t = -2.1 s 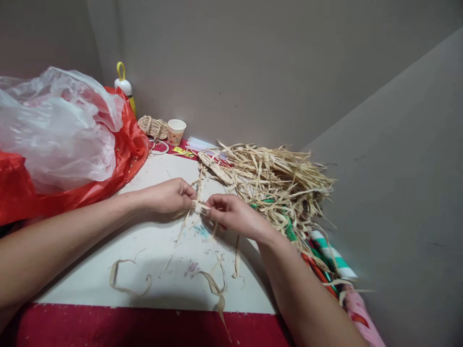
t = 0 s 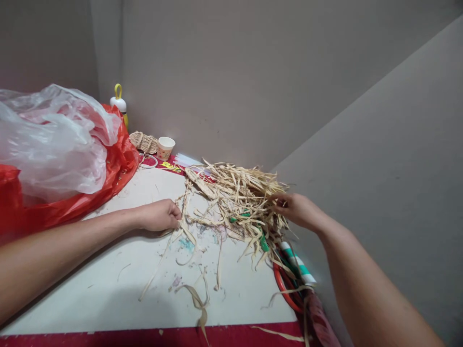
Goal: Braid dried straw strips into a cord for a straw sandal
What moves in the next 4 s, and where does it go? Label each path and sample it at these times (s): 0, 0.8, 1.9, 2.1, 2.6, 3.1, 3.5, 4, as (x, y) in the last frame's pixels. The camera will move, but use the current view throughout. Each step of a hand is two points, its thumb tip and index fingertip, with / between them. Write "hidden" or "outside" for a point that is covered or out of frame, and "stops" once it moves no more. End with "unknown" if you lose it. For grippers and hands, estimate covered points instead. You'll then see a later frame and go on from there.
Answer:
thin dried straw strip: hidden (280, 167) (202, 227) (197, 242) (196, 244) hidden hidden hidden
left hand: (178, 228)/(172, 228) (179, 228)/(172, 229) (185, 221)/(179, 222) (188, 220)/(183, 222) (193, 218)/(183, 221) (191, 219)/(186, 225) (190, 216)/(185, 222) (190, 215)/(184, 222)
right hand: (274, 203)/(269, 201) (294, 151)/(284, 160) (215, 210)/(208, 202) (195, 214)/(195, 213) (190, 217)/(193, 218) (186, 220)/(195, 227) (190, 220)/(196, 229) (184, 221)/(189, 227)

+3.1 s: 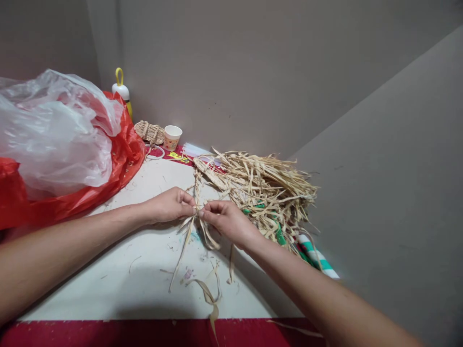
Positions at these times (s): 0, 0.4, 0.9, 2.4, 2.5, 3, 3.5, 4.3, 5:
left hand: (201, 212)/(196, 218) (200, 209)/(195, 215) (199, 208)/(194, 215) (188, 216)/(185, 224) (189, 217)/(186, 227) (191, 223)/(191, 227) (194, 205)/(192, 213) (201, 216)/(193, 226) (198, 214)/(192, 225)
right hand: (196, 213)/(206, 221) (200, 213)/(206, 223) (194, 214)/(199, 220) (191, 213)/(198, 224) (191, 214)/(196, 224) (191, 213)/(204, 226) (196, 214)/(197, 220) (194, 219)/(195, 228) (198, 218)/(200, 234)

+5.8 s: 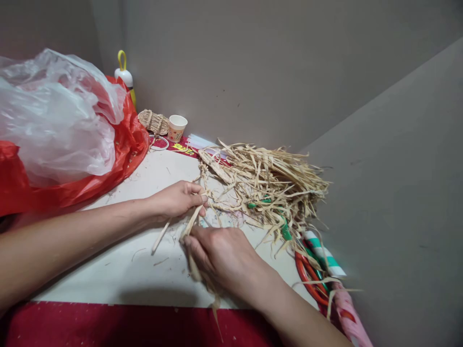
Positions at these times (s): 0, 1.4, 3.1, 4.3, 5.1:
left hand: (213, 199)/(206, 208) (212, 193)/(204, 202) (202, 208)/(203, 211) (190, 234)/(199, 222) (205, 219)/(204, 222)
right hand: (193, 239)/(200, 251) (253, 186)/(245, 186) (204, 204)/(207, 214) (201, 208)/(214, 219) (199, 210)/(203, 221)

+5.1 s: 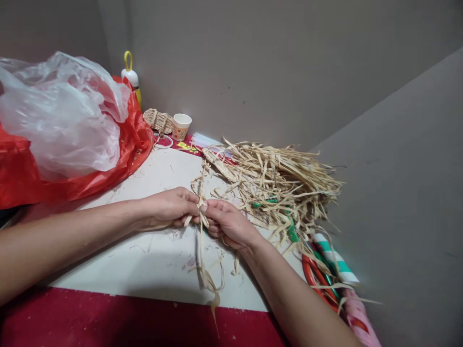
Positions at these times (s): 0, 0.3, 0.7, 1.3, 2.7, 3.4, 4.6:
left hand: (205, 216)/(204, 219) (197, 211)/(195, 217) (199, 207)/(195, 213) (204, 208)/(202, 216) (202, 193)/(195, 197) (207, 203)/(196, 212) (183, 228)/(190, 225)
right hand: (199, 207)/(204, 218) (200, 208)/(204, 217) (200, 211)/(202, 220) (205, 212)/(209, 222) (217, 210)/(212, 213) (199, 203)/(198, 217) (194, 211)/(205, 222)

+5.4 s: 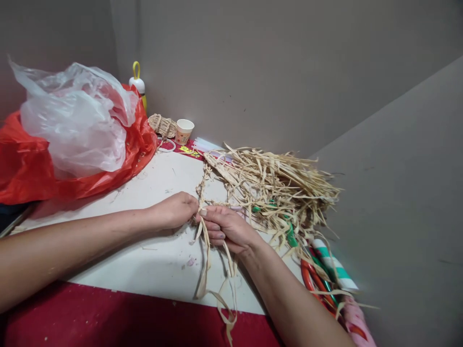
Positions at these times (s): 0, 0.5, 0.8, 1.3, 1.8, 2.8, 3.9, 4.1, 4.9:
left hand: (199, 212)/(197, 221) (205, 213)/(201, 225) (206, 214)/(200, 220) (203, 214)/(197, 220) (206, 209)/(196, 216) (205, 214)/(200, 225) (182, 274)/(180, 283) (197, 213)/(199, 211) (204, 219)/(200, 230)
right hand: (200, 213)/(198, 221) (202, 212)/(201, 222) (200, 217)/(209, 229) (201, 221)/(204, 239) (202, 224)/(203, 232) (200, 209)/(208, 228) (197, 216)/(194, 223) (198, 216)/(200, 223) (200, 213)/(202, 223)

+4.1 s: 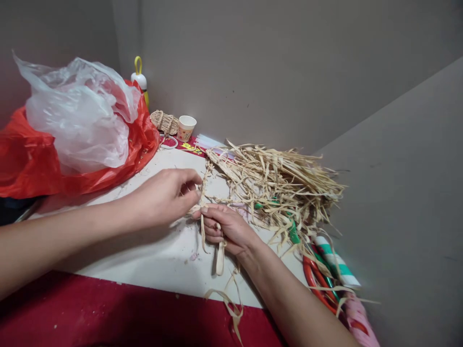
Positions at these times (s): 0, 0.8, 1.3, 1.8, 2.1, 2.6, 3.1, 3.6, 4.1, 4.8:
left hand: (200, 208)/(201, 206) (206, 215)/(202, 225) (199, 211)/(197, 223) (198, 214)/(192, 220) (201, 211)/(191, 216) (206, 213)/(197, 217) (204, 216)/(200, 225) (195, 220)/(189, 226) (186, 237)/(189, 233) (199, 217)/(198, 223)
right hand: (201, 211)/(202, 219) (203, 208)/(204, 219) (199, 213)/(200, 226) (208, 217)/(214, 231) (199, 228)/(199, 237) (220, 229)/(219, 245) (201, 209)/(209, 224) (196, 213)/(202, 226) (195, 215)/(207, 226) (197, 217)/(205, 224)

